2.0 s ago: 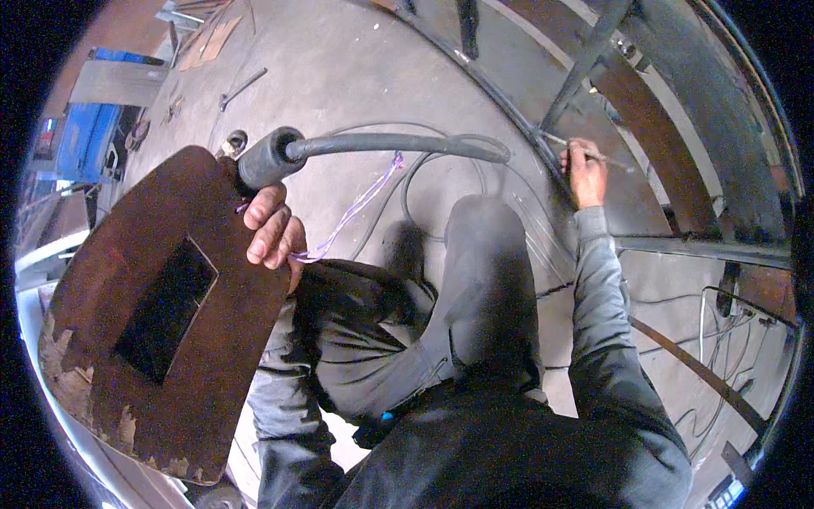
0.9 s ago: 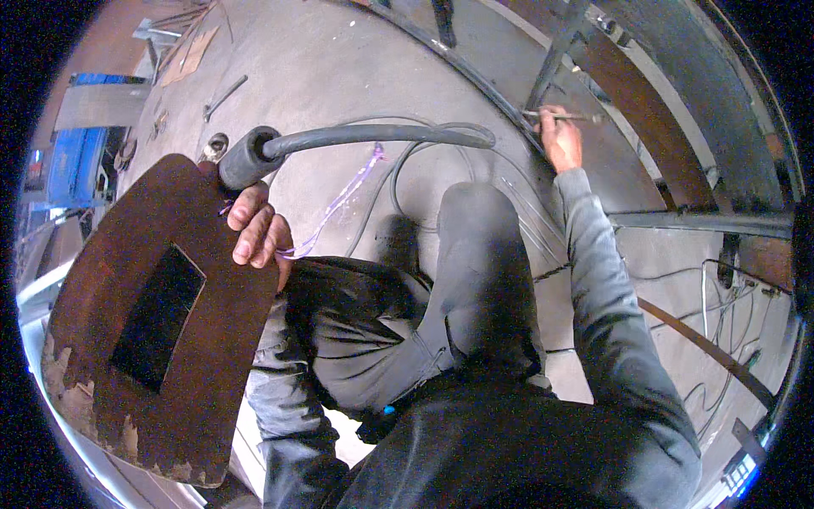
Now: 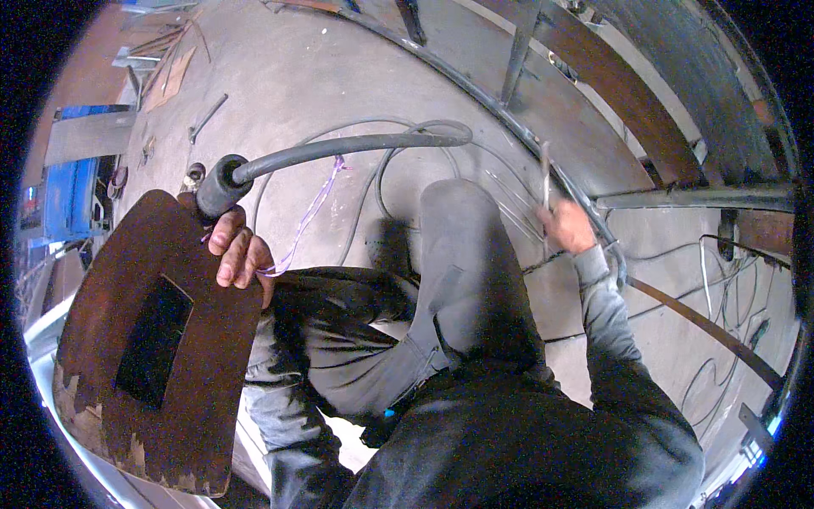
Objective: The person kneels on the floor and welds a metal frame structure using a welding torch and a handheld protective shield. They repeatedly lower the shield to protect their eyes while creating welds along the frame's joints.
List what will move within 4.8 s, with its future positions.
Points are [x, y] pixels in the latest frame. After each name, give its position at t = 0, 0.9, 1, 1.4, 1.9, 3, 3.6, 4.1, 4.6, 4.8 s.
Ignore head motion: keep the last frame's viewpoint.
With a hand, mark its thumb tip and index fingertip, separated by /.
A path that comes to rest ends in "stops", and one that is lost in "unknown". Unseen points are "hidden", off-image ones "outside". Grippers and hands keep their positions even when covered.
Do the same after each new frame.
brown handheld welding shield: [155, 344] [358, 406] [366, 410] [360, 417] [349, 418] [351, 417] [365, 412] [378, 405] [394, 391] [394, 388]
welding electrode holder with cable: [216, 188] [239, 216] [260, 214] [281, 226] [264, 240] [266, 233] [288, 209] [340, 183] [385, 165] [423, 166]
metal chipping chisel: [546, 191] [546, 273] [546, 282] [543, 318] stops
long thin welding electrode: [511, 207] [511, 207] [511, 207] [511, 207] [511, 207] [525, 213] [501, 166] [414, 182] [296, 213] [317, 242]
left hand: [193, 230]/[216, 230] [385, 285]/[393, 214] [415, 286]/[425, 214] [402, 296]/[412, 245] [382, 303]/[387, 251] [388, 299]/[394, 249] [410, 283]/[418, 244] [437, 286]/[449, 248] [439, 281]/[436, 263] [410, 254]/[412, 244]
right hand: [537, 210]/[548, 213] [535, 296]/[545, 290] [534, 289]/[543, 285] [539, 285]/[549, 279] [518, 229]/[527, 215] [543, 224]/[537, 213] [522, 200]/[507, 182] [440, 224]/[416, 214] [411, 252]/[405, 230] [469, 238]/[453, 222]

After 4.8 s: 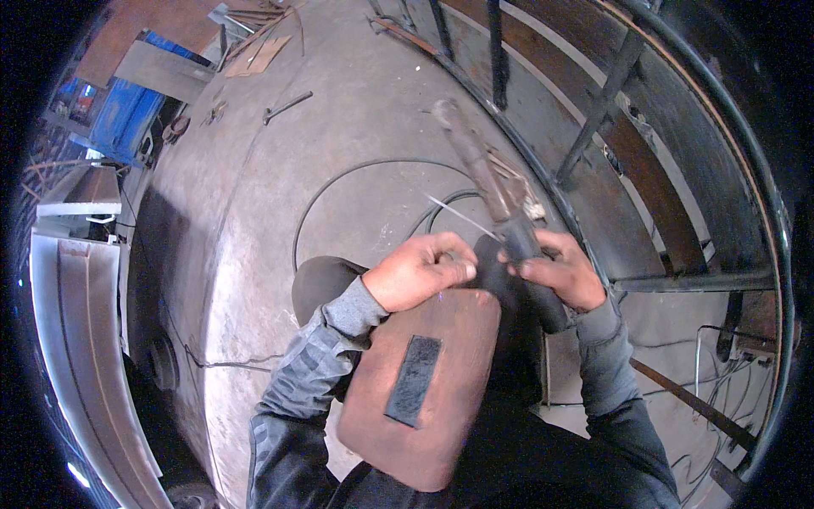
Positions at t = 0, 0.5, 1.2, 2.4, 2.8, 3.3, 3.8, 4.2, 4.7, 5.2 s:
brown handheld welding shield: [417, 384] [442, 345] [454, 320] [456, 388] [502, 282] [497, 258] [499, 328] [510, 337] [506, 335] [493, 332]
welding electrode holder with cable: [501, 206] [486, 223] [617, 224] [589, 256] [588, 253] [590, 282] [601, 281] [577, 274] [573, 261] [563, 270]
long thin welding electrode: [463, 218] [448, 254] hidden [520, 260] [540, 189] [500, 152] [539, 200] [535, 206] [528, 198] [501, 209]
left hand: [469, 273]/[470, 267] [464, 252]/[462, 235] [424, 201]/[433, 209] [502, 300]/[501, 311] [533, 206]/[536, 211] [499, 152]/[506, 151] [534, 241]/[534, 240] [545, 240]/[544, 234] [549, 255]/[536, 250] [539, 246]/[533, 249]
right hand: [522, 270]/[510, 257] [515, 299]/[504, 275] [601, 271]/[615, 241] [569, 285]/[583, 248] [575, 277]/[606, 242] [591, 309]/[568, 276] [604, 309]/[576, 269] [574, 302]/[547, 277] [572, 286]/[555, 257] [558, 303]/[546, 263]

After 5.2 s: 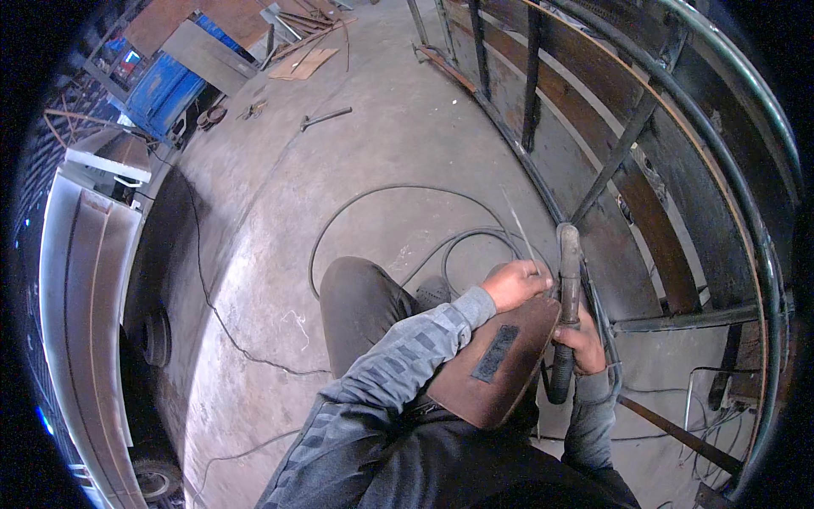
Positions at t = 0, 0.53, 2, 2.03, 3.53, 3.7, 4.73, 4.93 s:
brown handheld welding shield: [496, 358] [473, 314] [417, 388] [410, 390] [394, 202] [411, 207] [413, 200] [404, 209]
welding electrode holder with cable: [567, 303] [580, 315] [558, 328] [558, 327] [590, 268] [592, 273] [585, 220] [570, 199]
long thin welding electrode: [523, 235] [493, 198] [523, 206] [521, 204] [516, 174] [532, 170] [536, 141] [522, 130]
left hand: [547, 282]/[541, 284] [508, 195]/[518, 203] [405, 231]/[418, 219] [390, 235]/[407, 228] [390, 213]/[388, 202] [404, 217]/[404, 207] [411, 205]/[411, 195] [408, 207]/[408, 197]
right hand: [560, 331]/[552, 297] [587, 338]/[558, 308] [561, 335]/[544, 323] [562, 335]/[545, 323] [584, 309]/[587, 291] [579, 311]/[590, 290] [574, 256]/[601, 253] [563, 230]/[592, 228]

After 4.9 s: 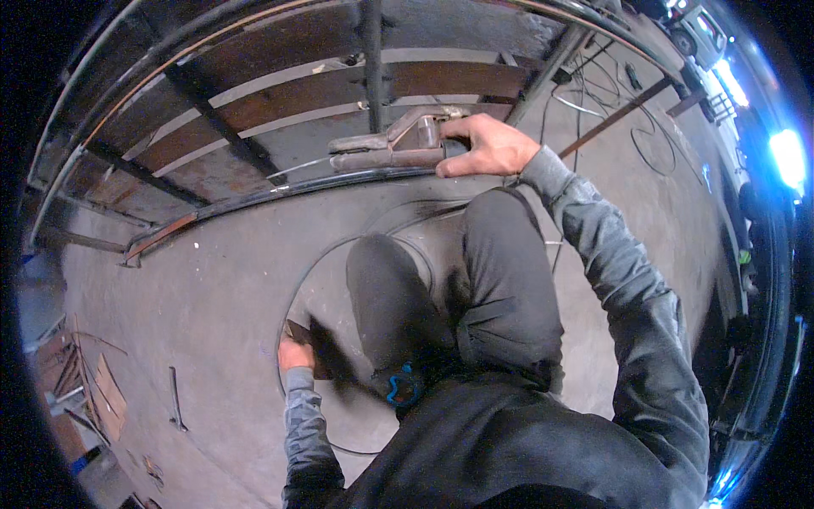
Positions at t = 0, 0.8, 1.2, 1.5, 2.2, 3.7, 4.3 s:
brown handheld welding shield: [307, 346] [346, 400] [319, 383] [288, 363] [160, 238] [261, 158] [216, 187]
welding electrode holder with cable: [407, 148] [409, 142] [389, 137] [389, 140] [387, 161] [418, 168] [392, 171]
long thin welding electrode: [296, 168] [297, 154] [284, 162] [279, 159] [301, 168] hidden hidden
left hand: [306, 340]/[292, 338] [350, 400]/[332, 406] [356, 403]/[349, 412] [354, 408]/[351, 417] [152, 329]/[132, 317] [237, 200]/[211, 190] [187, 232]/[174, 233]
right hand: [448, 170]/[443, 139] [442, 163]/[434, 159] [425, 152]/[423, 150] [418, 154]/[413, 150] [411, 177]/[407, 166] stops

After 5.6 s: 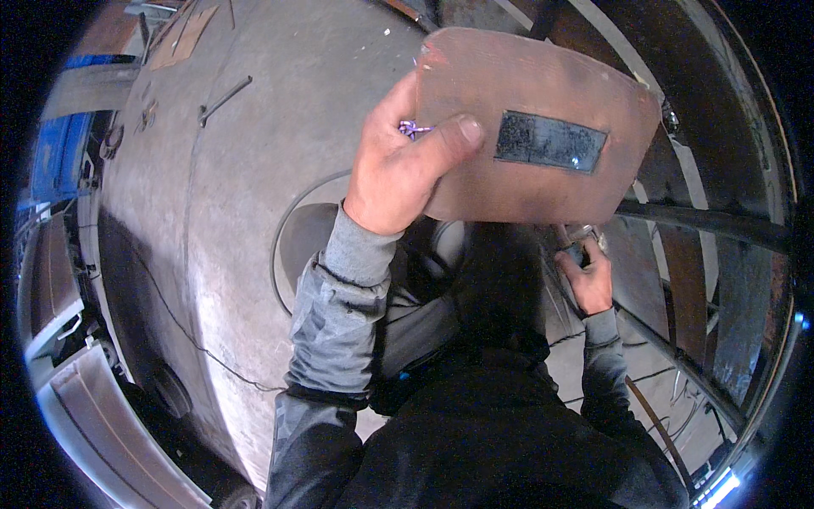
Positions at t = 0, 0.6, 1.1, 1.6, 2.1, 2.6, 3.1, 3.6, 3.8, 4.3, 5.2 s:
brown handheld welding shield: [541, 130] [434, 63] [418, 64] [527, 124] [500, 99] [418, 66] [524, 122] [532, 130] [533, 136] stops
welding electrode holder with cable: [575, 239] [580, 250] [579, 231] [575, 248] [577, 239] [565, 221] [575, 242] [577, 250] [586, 257] stops
long thin welding electrode: hidden [541, 144] [536, 127] [532, 128] [527, 128] [523, 129] hidden hidden hidden hidden hidden
left hand: [479, 127]/[465, 69] [325, 69]/[329, 42] [315, 66]/[313, 36] [467, 116]/[453, 62] [431, 89]/[422, 51] [313, 67]/[313, 40] [457, 121]/[443, 56] [466, 134]/[455, 61] [467, 141]/[458, 66] [469, 137]/[461, 68] [475, 142]/[467, 78]
right hand: [564, 256]/[572, 241] [576, 268]/[575, 267] [573, 248]/[573, 247] [569, 247]/[571, 241] [572, 244]/[571, 243] [563, 255]/[572, 242] [565, 248]/[572, 234] [567, 252]/[574, 232] [567, 252]/[573, 233] [567, 250]/[574, 235] [566, 246]/[569, 242]

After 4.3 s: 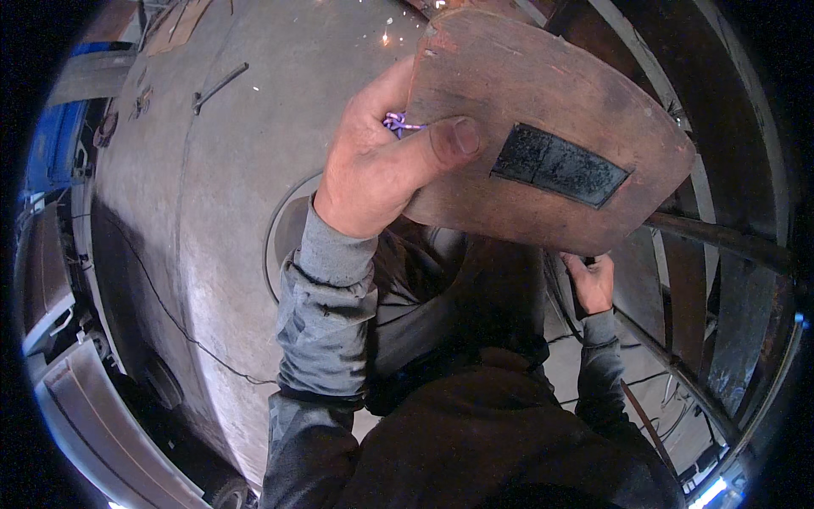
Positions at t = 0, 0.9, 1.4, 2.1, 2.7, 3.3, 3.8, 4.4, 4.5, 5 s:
brown handheld welding shield: [549, 137] [545, 137] [543, 136] [543, 131] [428, 51] [407, 52] [551, 119] stops
welding electrode holder with cable: [586, 261] [584, 260] [584, 259] [582, 254] [567, 220] [567, 215] [578, 251] stops
left hand: [480, 134]/[471, 56] [486, 139]/[477, 67] [487, 137]/[474, 63] [490, 131]/[477, 62] [317, 47]/[320, 13] [297, 47]/[301, 15] [494, 112]/[473, 46] [503, 114]/[486, 49] stops

